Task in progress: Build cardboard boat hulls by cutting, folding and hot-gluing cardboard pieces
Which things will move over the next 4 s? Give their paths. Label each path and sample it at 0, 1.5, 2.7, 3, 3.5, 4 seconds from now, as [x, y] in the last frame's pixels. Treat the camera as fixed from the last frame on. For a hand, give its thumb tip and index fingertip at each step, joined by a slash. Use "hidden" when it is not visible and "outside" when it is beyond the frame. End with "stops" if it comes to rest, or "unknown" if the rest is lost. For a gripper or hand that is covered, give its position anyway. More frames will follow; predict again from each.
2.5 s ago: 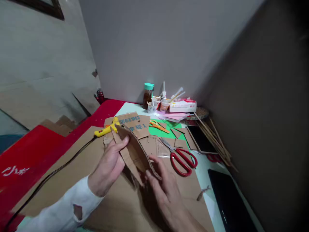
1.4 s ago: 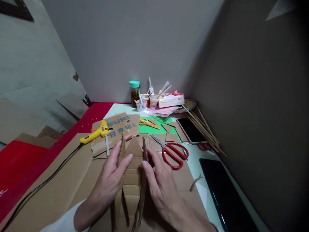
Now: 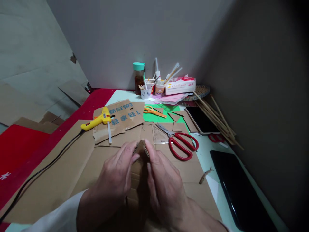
cardboard boat hull cutout: [139, 184] [139, 182] [117, 173] [113, 168] [128, 161] [141, 149]
left hand: [133, 153]/[142, 147] [141, 151]/[136, 138] [119, 142]/[121, 130] [113, 135]/[116, 122] [127, 139]/[126, 127] [139, 143]/[142, 133]
right hand: [149, 167]/[146, 141] [162, 153]/[157, 132] [171, 144]/[169, 142] [173, 145]/[168, 139] [139, 158]/[137, 147] [157, 143]/[156, 154]

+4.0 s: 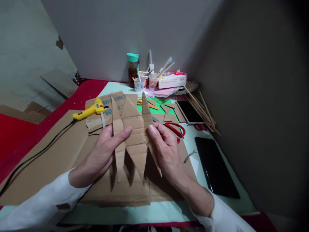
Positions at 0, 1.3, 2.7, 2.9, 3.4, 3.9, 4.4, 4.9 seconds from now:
cardboard boat hull cutout: [135, 132] [111, 150] [109, 152] [109, 154] [113, 158] [114, 160] [117, 163] [118, 164]
red-handled scissors: [172, 128] [160, 124] [147, 163] [146, 164] [145, 162] [146, 165] [150, 170] [149, 175]
left hand: [133, 127]/[136, 120] [112, 116]/[116, 109] [112, 121]/[108, 124] [111, 121]/[106, 126] [121, 123]/[118, 125] [120, 123]/[116, 126] [126, 128]/[123, 134] unknown
right hand: [149, 126]/[148, 136] [169, 132]/[165, 130] [126, 169]/[123, 145] [131, 170]/[125, 141] [132, 158]/[123, 146] [135, 158]/[120, 154] [134, 159]/[126, 152] [138, 166]/[127, 152]

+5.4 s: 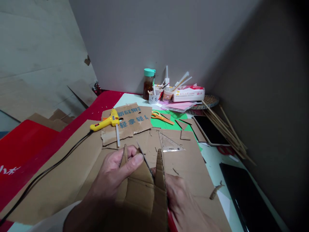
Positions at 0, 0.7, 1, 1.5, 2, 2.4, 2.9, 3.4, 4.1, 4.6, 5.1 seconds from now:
cardboard boat hull cutout: [139, 203] [139, 205] [143, 208] [135, 200] [139, 196] [144, 192] [130, 178] [129, 183] [132, 190] [136, 219] [163, 134]
red-handled scissors: [170, 216] [169, 221] [173, 227] [180, 167] [177, 181] [183, 180] [166, 186] [164, 189] [169, 180] [173, 172] [220, 155]
left hand: [146, 154]/[135, 167] [147, 154]/[138, 167] [151, 157]/[139, 170] [140, 147]/[139, 151] [147, 154]/[144, 145] [149, 158]/[150, 137] [136, 151]/[135, 138] [136, 154]/[136, 133] [146, 157]/[149, 141] [157, 187]/[160, 175] [152, 168]/[153, 153]
right hand: [152, 195]/[141, 182] [143, 193]/[136, 179] [140, 202]/[136, 178] [162, 161]/[160, 167] [153, 181]/[156, 178] [161, 176]/[158, 173] [152, 193]/[155, 176] [155, 197]/[146, 170] [154, 172]/[156, 169] [156, 182]/[162, 161] [199, 141]/[206, 139]

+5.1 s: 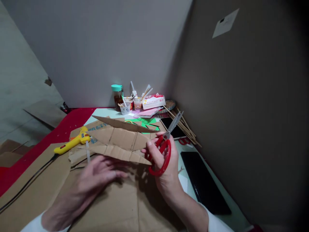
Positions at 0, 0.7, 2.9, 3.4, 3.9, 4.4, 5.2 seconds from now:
cardboard boat hull cutout: [122, 140] [67, 143] hidden [80, 144] [81, 145] [82, 146] [86, 147]
red-handled scissors: [163, 145] hidden [131, 179] [133, 179] [135, 178] [133, 175] [132, 177]
left hand: [115, 170]/[118, 158] [83, 144]/[83, 134] unknown

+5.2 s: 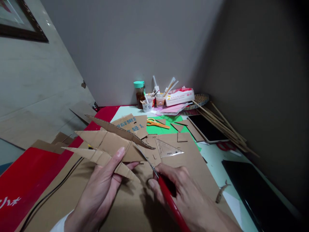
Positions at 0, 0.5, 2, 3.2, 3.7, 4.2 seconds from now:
cardboard boat hull cutout: [113, 145] [111, 145] [113, 150] [116, 152] [119, 153] hidden
red-handled scissors: [162, 184] [160, 183] [162, 184] [162, 184] [163, 184] [157, 178]
left hand: [129, 149]/[128, 140] [131, 149]/[130, 142] [135, 154]/[138, 148] [133, 157]/[132, 148] [137, 157]/[132, 144] unknown
right hand: [152, 179]/[156, 192] [146, 182]/[153, 187] [150, 177]/[156, 189] [158, 179]/[153, 187] [160, 178]/[152, 180] [148, 179]/[152, 178]

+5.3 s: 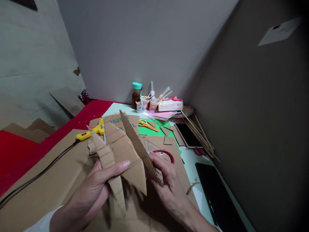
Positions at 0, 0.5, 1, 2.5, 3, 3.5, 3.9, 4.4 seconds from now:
cardboard boat hull cutout: [124, 153] [123, 154] [126, 156] [113, 148] [125, 196] [135, 141] [117, 147] [116, 142]
left hand: [131, 161]/[127, 144] [133, 161]/[131, 143] [132, 164]/[132, 150] [116, 152]/[116, 143] [126, 193]/[134, 171] [115, 148]/[114, 139] [131, 153]/[133, 149] [136, 162]/[138, 177]
right hand: [146, 169]/[138, 160] [146, 165]/[140, 165] [147, 166]/[144, 174] unknown

